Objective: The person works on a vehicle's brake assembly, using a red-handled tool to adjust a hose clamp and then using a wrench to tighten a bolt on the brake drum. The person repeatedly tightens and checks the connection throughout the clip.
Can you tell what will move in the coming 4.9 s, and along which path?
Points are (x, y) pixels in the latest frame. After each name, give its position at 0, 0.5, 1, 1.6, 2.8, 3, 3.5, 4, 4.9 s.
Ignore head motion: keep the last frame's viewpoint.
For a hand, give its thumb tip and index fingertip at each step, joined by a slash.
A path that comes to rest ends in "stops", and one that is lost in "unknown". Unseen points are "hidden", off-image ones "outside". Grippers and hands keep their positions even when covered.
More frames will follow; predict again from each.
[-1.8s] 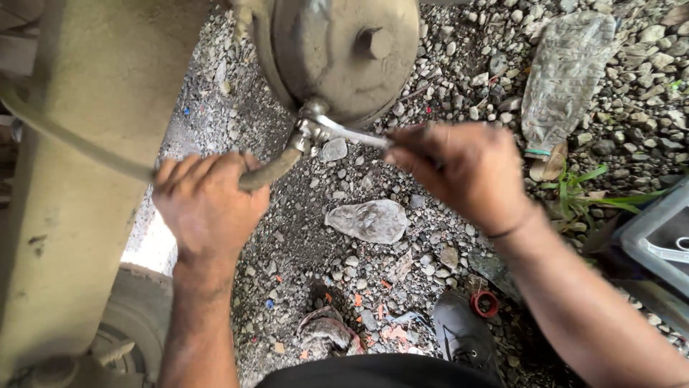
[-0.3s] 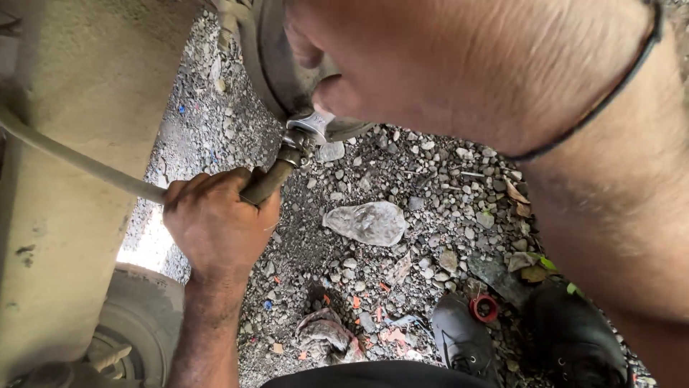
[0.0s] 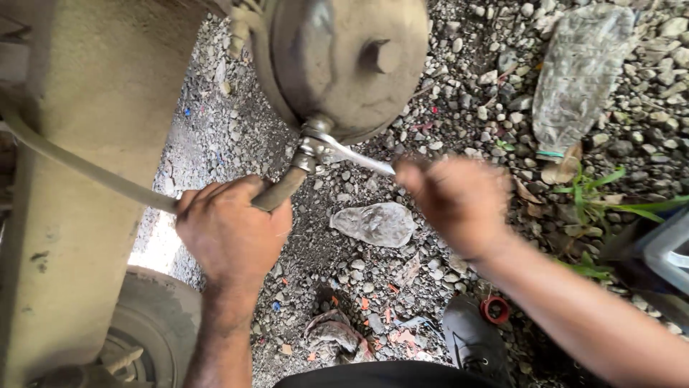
open-ended steel wrench: (381, 167) (373, 187) (408, 148) (378, 165) (378, 163) (409, 142) (377, 150) (396, 162) (390, 154)
left hand: (281, 180)/(267, 200) (294, 167)/(269, 188) (290, 169)/(269, 185) (285, 180)/(269, 201) (313, 170)/(281, 183) (311, 168)/(287, 163) (316, 167)/(295, 169) (350, 137)/(309, 176) (356, 134)/(314, 177)
right hand: (384, 178)/(396, 167) (375, 205)/(382, 200) (422, 170)/(425, 151) (392, 156)/(403, 155) (390, 166)/(407, 197) (412, 161)/(428, 160) (372, 169)/(389, 161) (611, 31)/(565, 40) (444, 111)/(427, 100)

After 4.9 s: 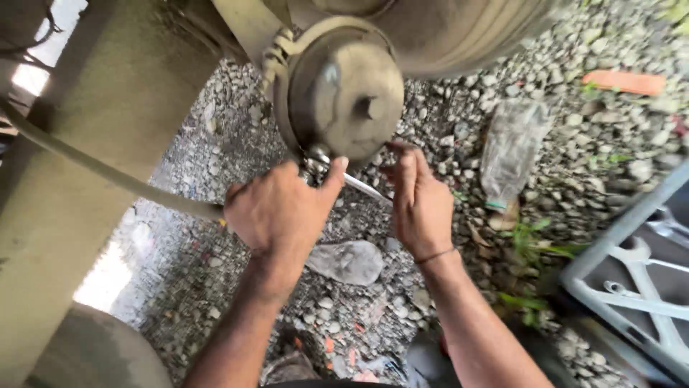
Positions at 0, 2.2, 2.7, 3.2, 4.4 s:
open-ended steel wrench: (368, 190) (442, 261) stops
offset ring spanner: hidden outside outside outside (316, 221)
right hand: (413, 158)/(399, 150) outside unknown

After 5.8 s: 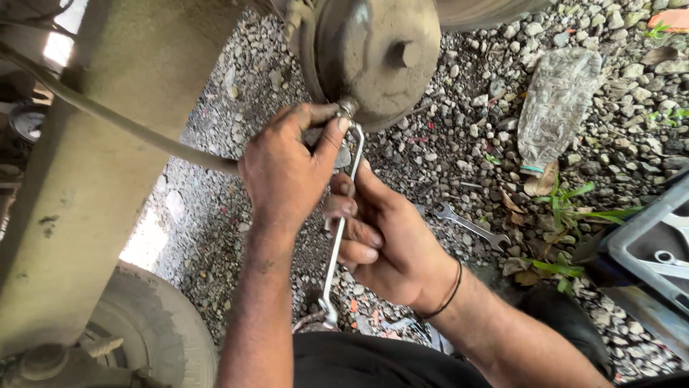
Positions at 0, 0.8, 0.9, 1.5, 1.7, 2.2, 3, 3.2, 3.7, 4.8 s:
offset ring spanner: (342, 221) (341, 174) (336, 205) (353, 165) (350, 167) (351, 214) (346, 171) (354, 199) (350, 180) (362, 165)
left hand: (340, 121)/(331, 116) (337, 117)/(331, 114) (337, 116)/(331, 111) (338, 119)/(333, 114) (338, 119)/(331, 115) (335, 115)/(329, 112) (324, 117)/(326, 110) (320, 120)/(320, 112) (339, 123)/(327, 109) (355, 132)/(326, 115)
right hand: (371, 165)/(351, 193) (360, 147)/(336, 174) (362, 157)/(340, 194) (367, 150)/(353, 176) (363, 155)/(346, 179) (381, 159)/(366, 204) (362, 141)/(334, 183) (364, 160)/(366, 192) (364, 160)/(355, 197) (371, 142)/(359, 168)

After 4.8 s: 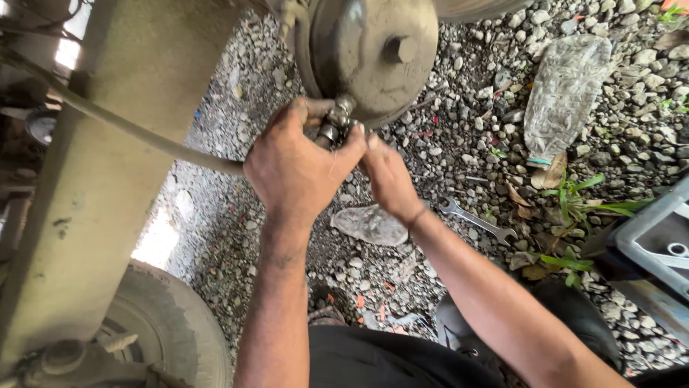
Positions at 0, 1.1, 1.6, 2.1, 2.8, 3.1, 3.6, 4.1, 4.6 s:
offset ring spanner: (364, 162) (340, 212) (371, 154) (357, 184) (360, 180) (361, 174) (372, 168) (343, 207) (371, 157)
right hand: (372, 138)/(362, 164) (366, 184)/(352, 226) (372, 132)/(348, 158) (371, 159)/(358, 199) (377, 152)/(361, 191) (368, 146)/(343, 167) (369, 146)/(365, 166) (361, 211)/(347, 247) (378, 145)/(359, 149)

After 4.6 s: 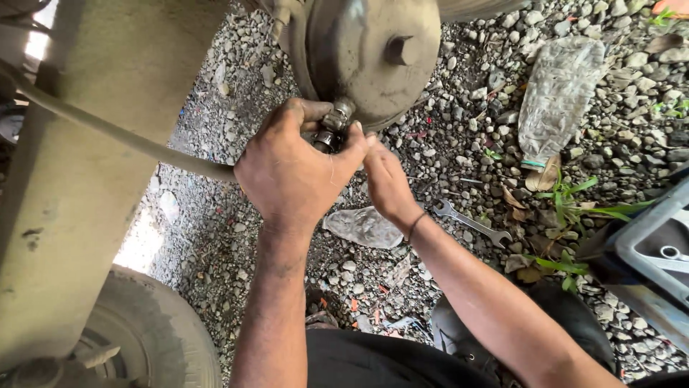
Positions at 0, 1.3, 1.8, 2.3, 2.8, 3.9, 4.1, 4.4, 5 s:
offset ring spanner: (366, 160) (367, 148) (341, 207) (375, 154) (359, 150) (346, 175) (351, 177) (397, 160) (385, 161)
left hand: (356, 125)/(326, 115) (354, 119)/(323, 112) (351, 119)/(319, 112) (356, 122)/(326, 115) (332, 107)/(320, 109) (342, 87)/(329, 95) (343, 97)/(333, 100) (360, 138)/(321, 97) (344, 129)/(320, 102)
right hand: (374, 147)/(353, 151) (366, 142)/(358, 152) (359, 205)/(350, 257) (382, 139)/(371, 168) (355, 153)/(364, 179) (351, 169)/(344, 221) (356, 176)/(348, 223) (399, 166)/(385, 203) (395, 167)/(375, 179)

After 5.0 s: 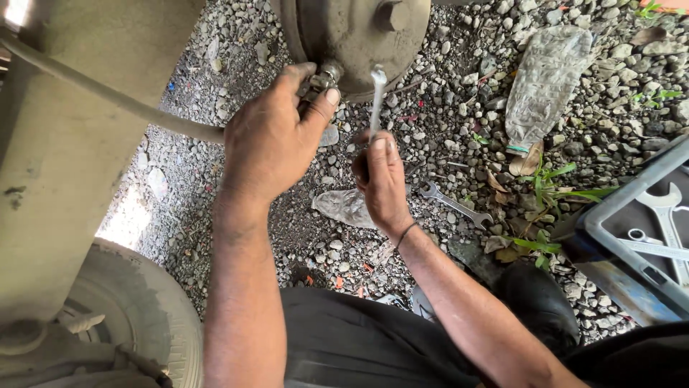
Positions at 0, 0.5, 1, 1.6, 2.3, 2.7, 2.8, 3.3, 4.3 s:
offset ring spanner: (372, 135) (403, 168) (404, 173) (359, 190) (422, 143) (414, 183) (410, 189) (418, 139) (430, 120)
left hand: (332, 96)/(310, 69) (324, 175)/(328, 174) (322, 124)/(337, 127) (317, 124)/(332, 126) (328, 129)/(306, 85) (322, 118)/(316, 92) (324, 118)/(315, 92) (333, 117)/(318, 89) (346, 127)/(318, 93)
right hand: (382, 141)/(363, 153) (399, 155)/(386, 166) (393, 161)/(372, 147) (358, 193)/(352, 190) (442, 134)/(411, 134) (412, 179)/(387, 171) (401, 185)/(384, 174) (421, 107)/(377, 123) (452, 98)/(415, 107)

